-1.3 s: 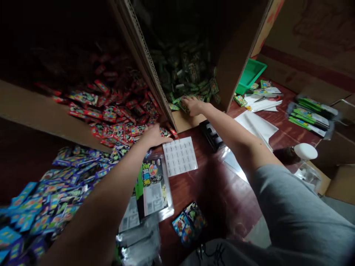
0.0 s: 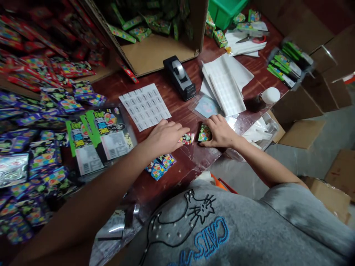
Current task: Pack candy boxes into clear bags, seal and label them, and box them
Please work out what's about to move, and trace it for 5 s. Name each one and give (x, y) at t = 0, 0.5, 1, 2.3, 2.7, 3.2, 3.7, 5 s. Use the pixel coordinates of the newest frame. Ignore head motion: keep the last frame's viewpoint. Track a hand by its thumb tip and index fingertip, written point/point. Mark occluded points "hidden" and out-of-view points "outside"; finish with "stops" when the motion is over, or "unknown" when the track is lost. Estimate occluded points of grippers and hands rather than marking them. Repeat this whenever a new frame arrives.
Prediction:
blue candy box: (156, 169) (157, 169) (146, 174) (152, 170) (162, 187) (160, 179) hidden hidden
purple candy box: (166, 160) (166, 158) (164, 162) hidden (164, 156) (169, 170) (166, 174) hidden
red candy box: (187, 138) (179, 141) (169, 160) hidden (177, 149) hidden hidden (172, 165)
green candy box: (205, 133) (191, 139) hidden (182, 146) (182, 146) (182, 146) (182, 146) hidden
clear bag with green and black print: (81, 239) (81, 239) (110, 218) (142, 207) (148, 205) (150, 197) (149, 193) (157, 177)
left hand: (182, 142)/(187, 129) (169, 176)/(158, 141) (118, 224)/(123, 199) (151, 210)/(125, 194) (155, 212)/(135, 196) (159, 209)/(138, 189) (158, 199)/(139, 184) (164, 183)/(145, 167)
right hand: (199, 146)/(200, 123) (189, 160)/(178, 124) (172, 183)/(146, 156) (161, 182)/(144, 164) (172, 192)/(148, 185) (180, 179)/(161, 164) (172, 185)/(155, 172) (176, 176)/(156, 163)

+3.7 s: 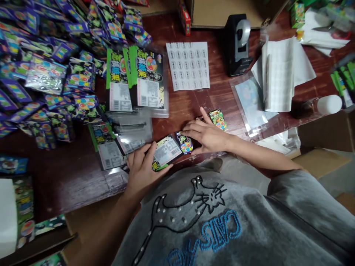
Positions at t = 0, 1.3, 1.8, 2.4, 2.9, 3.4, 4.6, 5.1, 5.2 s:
green candy box: (218, 120) hidden (198, 126) (206, 115) (172, 88) hidden hidden hidden hidden
clear bag with green and black print: (163, 154) (175, 142) (177, 138) (175, 134) (173, 130) (172, 143) (177, 141) (182, 138) (183, 135)
left hand: (169, 162)/(157, 141) (179, 150)/(167, 128) (182, 148)/(170, 125) unknown
right hand: (188, 154)/(176, 136) (194, 148)/(180, 127) (202, 136)/(189, 120) (204, 128)/(196, 101) (184, 110)/(181, 101) (176, 123)/(174, 115) (175, 113)/(178, 115) (185, 77)/(180, 76) (187, 41)/(181, 39)

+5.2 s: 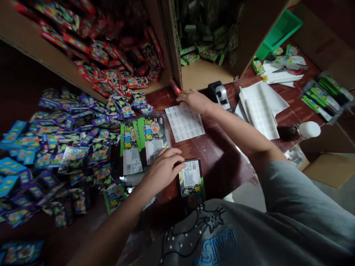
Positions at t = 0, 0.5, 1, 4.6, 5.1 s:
clear bag with green and black print: (191, 181) (192, 175) (192, 180) outside outside
small label sticker: hidden (180, 109) (192, 140) hidden hidden
left hand: (184, 162)/(183, 163) (178, 128)/(180, 124) (187, 161)/(188, 161) outside unknown
right hand: (182, 104)/(177, 102) (180, 106)/(183, 110) (200, 153)/(192, 140) unknown

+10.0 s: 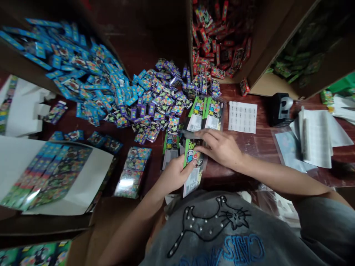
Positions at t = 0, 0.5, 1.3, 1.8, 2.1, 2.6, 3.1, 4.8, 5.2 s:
clear bag with green and black print: (193, 166) (187, 165) (185, 159) (180, 156) (171, 154) (177, 156) (185, 158) (179, 160) (179, 160)
left hand: (195, 161)/(195, 161) (188, 161)/(187, 163) (186, 154)/(184, 149) (187, 152)/(184, 153) (179, 149)/(174, 146) (184, 152)/(179, 149) (190, 159)/(186, 162) (105, 117)/(85, 125) unknown
right hand: (194, 151)/(195, 140) (182, 154)/(182, 142) (190, 145)/(188, 136) (182, 147)/(178, 139) (185, 142)/(182, 133) (191, 142)/(194, 142) (191, 157)/(190, 155) (132, 140)/(135, 124) (211, 159)/(210, 144)

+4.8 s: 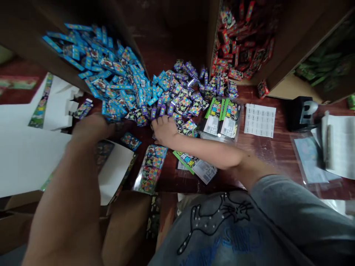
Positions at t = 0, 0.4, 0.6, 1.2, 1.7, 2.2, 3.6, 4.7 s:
clear bag with green and black print: (195, 164) (195, 164) (195, 164) (211, 165) (237, 161) (246, 165) (256, 152) (256, 152)
blue candy box: hidden hidden (234, 156) (243, 160) (249, 164) hidden hidden hidden
purple candy box: hidden (233, 148) (255, 162) (258, 165) (260, 168) (253, 169) hidden hidden
right hand: (152, 138)/(155, 123) (229, 162)/(229, 146) (253, 177)/(254, 163) (242, 180)/(245, 149) (250, 174)/(246, 153) (252, 181)/(245, 160) (270, 136)/(273, 118) (284, 160)/(279, 152)

